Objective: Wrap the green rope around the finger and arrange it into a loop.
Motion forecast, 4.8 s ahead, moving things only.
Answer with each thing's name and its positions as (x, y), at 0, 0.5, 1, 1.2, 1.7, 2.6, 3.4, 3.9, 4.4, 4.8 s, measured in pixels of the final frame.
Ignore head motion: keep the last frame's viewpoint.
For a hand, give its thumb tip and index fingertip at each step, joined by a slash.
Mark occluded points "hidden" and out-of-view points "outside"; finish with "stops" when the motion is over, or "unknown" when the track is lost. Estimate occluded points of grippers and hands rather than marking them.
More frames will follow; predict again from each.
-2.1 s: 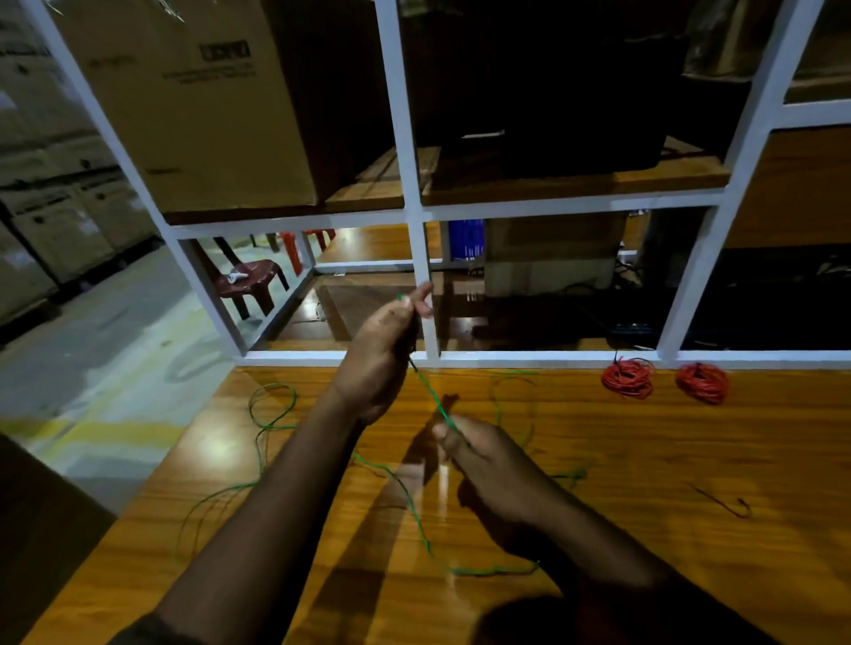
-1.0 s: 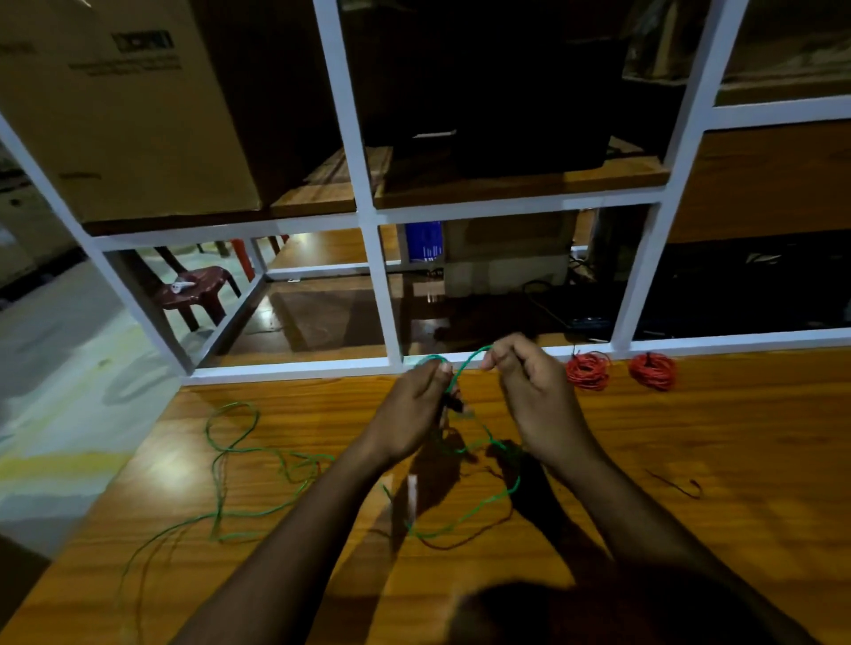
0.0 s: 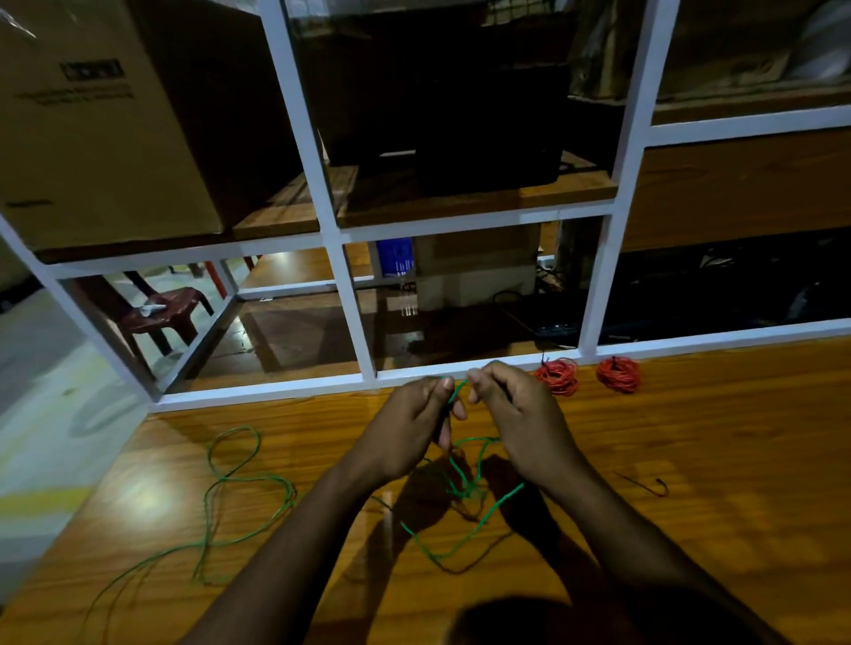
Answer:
green rope: (457, 392) (423, 378) (375, 350) (425, 348) (459, 392) (396, 318) (400, 324) (426, 349) (448, 360) (430, 362)
left hand: (447, 373)/(455, 413) (406, 329)/(436, 324) (341, 311)/(365, 308) (442, 358)/(440, 383) (448, 369)/(430, 402) (345, 282)/(344, 312) (340, 282)/(343, 310) (382, 314)/(398, 323) (418, 316)/(433, 327) (379, 332)/(394, 338)
right hand: (472, 369)/(471, 401) (452, 391)/(442, 408) (449, 427)/(445, 417) (458, 407)/(443, 415) (490, 386)/(471, 379) (508, 460)/(491, 462) (462, 448)/(462, 438) (513, 385)/(490, 365) (476, 407)/(478, 399) (492, 376)/(498, 368)

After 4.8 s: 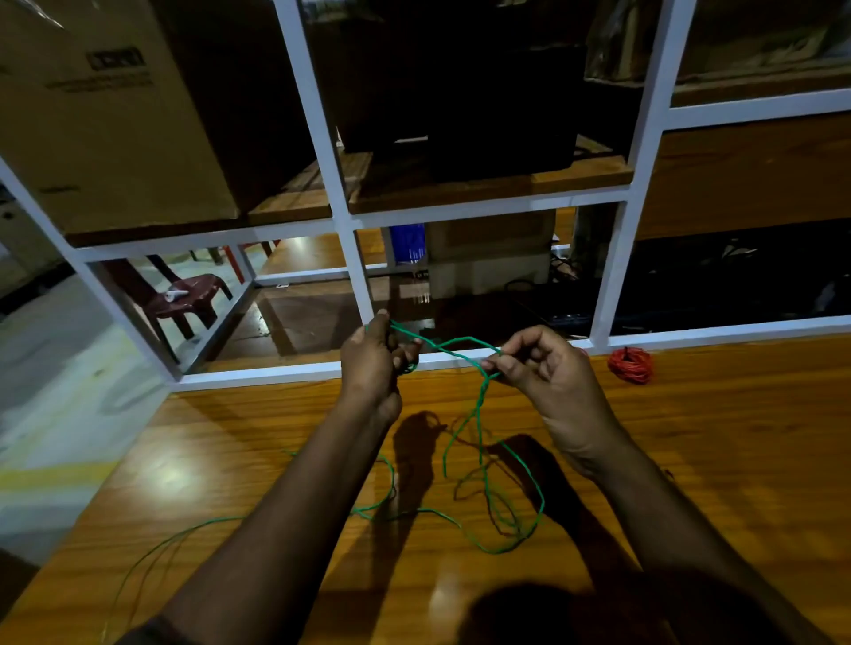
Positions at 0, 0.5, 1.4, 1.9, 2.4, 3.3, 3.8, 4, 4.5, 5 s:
green rope: (436, 346) (438, 344) (466, 386) (436, 346) (464, 357) (448, 366) (446, 376) (440, 357) (438, 369) (443, 373)
left hand: (386, 316)/(402, 323) (396, 302)/(405, 313) (456, 336)/(449, 356) (416, 303)/(453, 312) (481, 371)/(462, 376) (425, 342)/(410, 370) (421, 343)/(418, 370) (437, 357)/(429, 378) (436, 355)/(425, 370) (450, 367)/(435, 395)
right hand: (496, 360)/(501, 352) (466, 381)/(480, 342) (482, 365)/(470, 351) (474, 390)/(448, 387) (521, 364)/(509, 367) (520, 365)/(505, 336) (458, 396)/(465, 382) (439, 395)/(435, 385) (451, 403)/(458, 412) (470, 388)/(472, 397)

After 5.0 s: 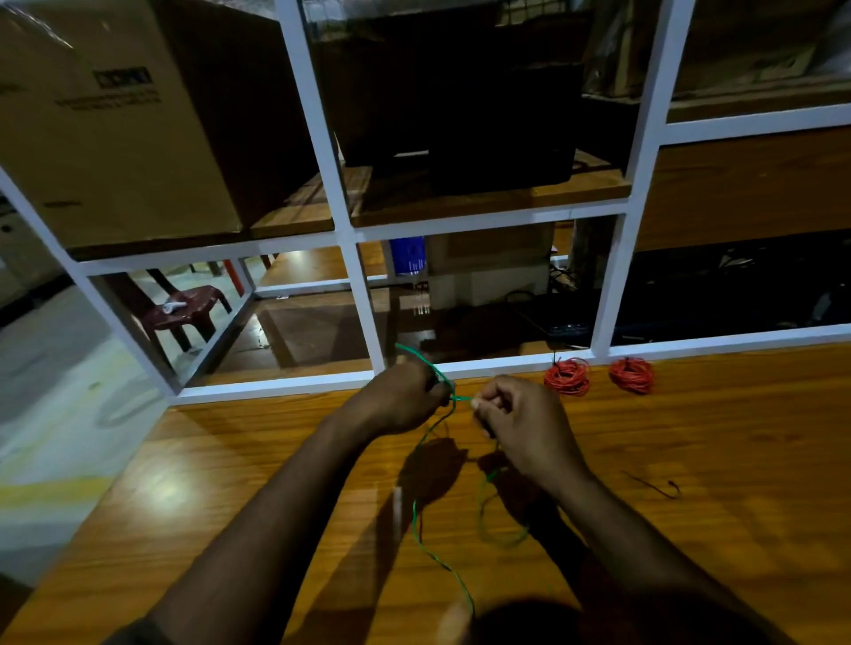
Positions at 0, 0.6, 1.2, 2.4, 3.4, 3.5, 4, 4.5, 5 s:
green rope: (447, 386) (443, 360) (449, 347) (446, 337) (460, 392) (460, 389) (443, 361) (356, 326) (394, 327)
left hand: (454, 380)/(439, 407) (436, 337)/(435, 362) (448, 325)/(448, 351) (437, 326)/(443, 343) (467, 377)/(459, 389) (475, 374)/(460, 384) (462, 364)/(466, 377) (339, 281)/(340, 288) (381, 307)/(387, 312)
right hand: (474, 400)/(476, 410) (469, 421)/(467, 425) (455, 388)/(457, 373) (467, 337)/(468, 328) (494, 343)/(480, 335) (476, 346)/(472, 343) (469, 364)/(472, 349) (566, 439)/(557, 444) (518, 390)/(521, 355)

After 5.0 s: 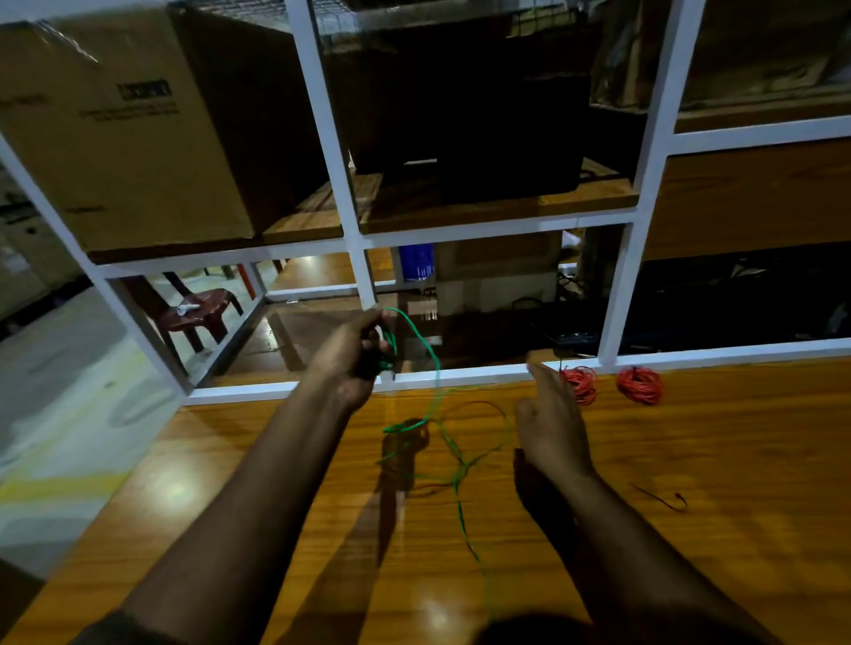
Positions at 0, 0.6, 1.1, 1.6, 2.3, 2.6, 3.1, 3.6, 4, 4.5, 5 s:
green rope: (399, 332) (372, 327) (451, 384) (403, 315) (451, 363) (460, 352) (438, 345) (432, 330) (376, 307) (381, 339) (419, 334)
left hand: (387, 313)/(392, 318) (371, 313)/(372, 322) (426, 344)/(420, 367) (416, 319)/(441, 331) (472, 388)/(464, 399) (444, 331)/(451, 356) (416, 327)/(431, 342) (407, 312)/(419, 314) (392, 316)/(395, 325) (380, 334)/(389, 357) (407, 299)/(447, 292)
right hand: (522, 397)/(526, 362) (492, 368)/(484, 367) (548, 361)/(538, 358) (448, 389)/(459, 420) (493, 361)/(482, 356) (479, 374)/(470, 382) (465, 365)/(469, 368) (481, 369)/(476, 363) (457, 373)/(450, 396) (501, 350)/(489, 369) (432, 406)/(444, 447)

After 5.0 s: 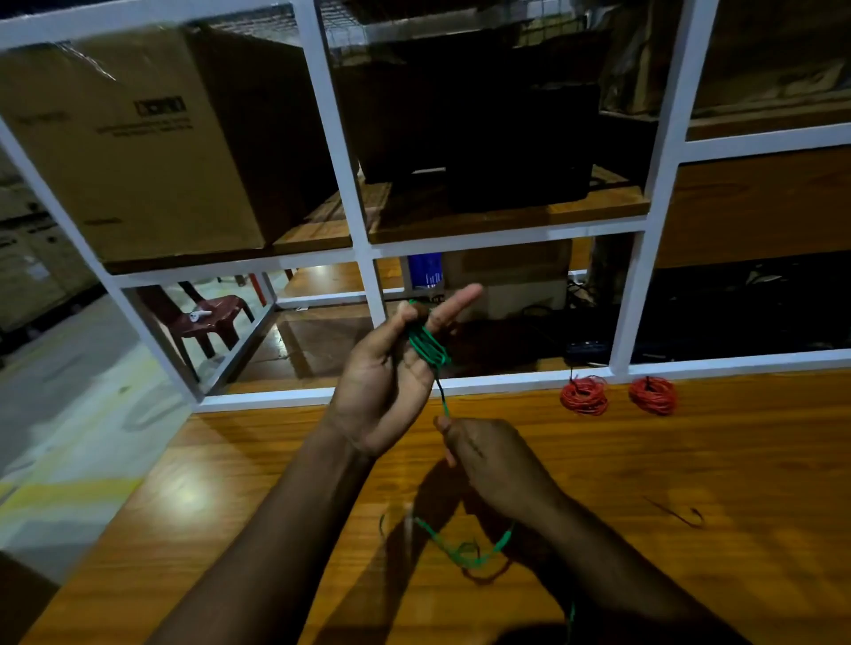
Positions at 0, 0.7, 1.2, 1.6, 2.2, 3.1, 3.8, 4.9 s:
green rope: (427, 346) (449, 401) (406, 343) (466, 413) (362, 313) (394, 373) (422, 381) (411, 358)
left hand: (415, 312)/(455, 305) (479, 404)/(450, 438) (418, 341)/(448, 357) (500, 415)/(478, 446) (345, 278)/(369, 293) (364, 343)/(372, 350) (446, 383)/(442, 418) (432, 362)/(445, 369)
right hand: (440, 418)/(452, 460) (483, 398)/(488, 399) (463, 450)/(463, 465) (539, 405)/(521, 410) (550, 484)/(533, 483) (496, 382)/(483, 386) (494, 349)/(475, 389) (484, 389)/(493, 427)

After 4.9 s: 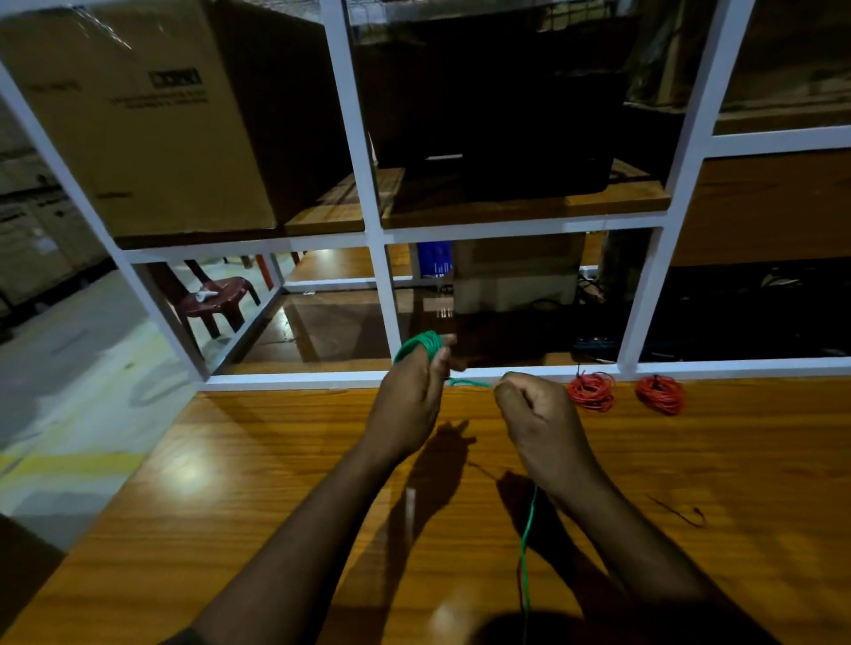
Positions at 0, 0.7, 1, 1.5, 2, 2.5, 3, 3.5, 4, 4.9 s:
green rope: (422, 344) (452, 379) (488, 394) (426, 340) (487, 377) (422, 351) (406, 341) (391, 325) (353, 306) (461, 399)
left hand: (443, 350)/(455, 358) (458, 365)/(448, 408) (476, 369)/(496, 393) (430, 341)/(468, 343) (472, 358)/(497, 391) (443, 365)/(451, 384) (390, 309)/(409, 320) (377, 289)/(395, 304) (333, 277)/(359, 260) (453, 375)/(458, 416)
right hand: (494, 379)/(503, 418) (533, 327)/(544, 362) (522, 340)/(525, 380) (467, 413)/(462, 432) (515, 331)/(511, 349) (468, 385)/(471, 402) (445, 419)/(440, 423) (429, 392)/(441, 367) (460, 383)/(454, 421) (542, 299)/(539, 326)

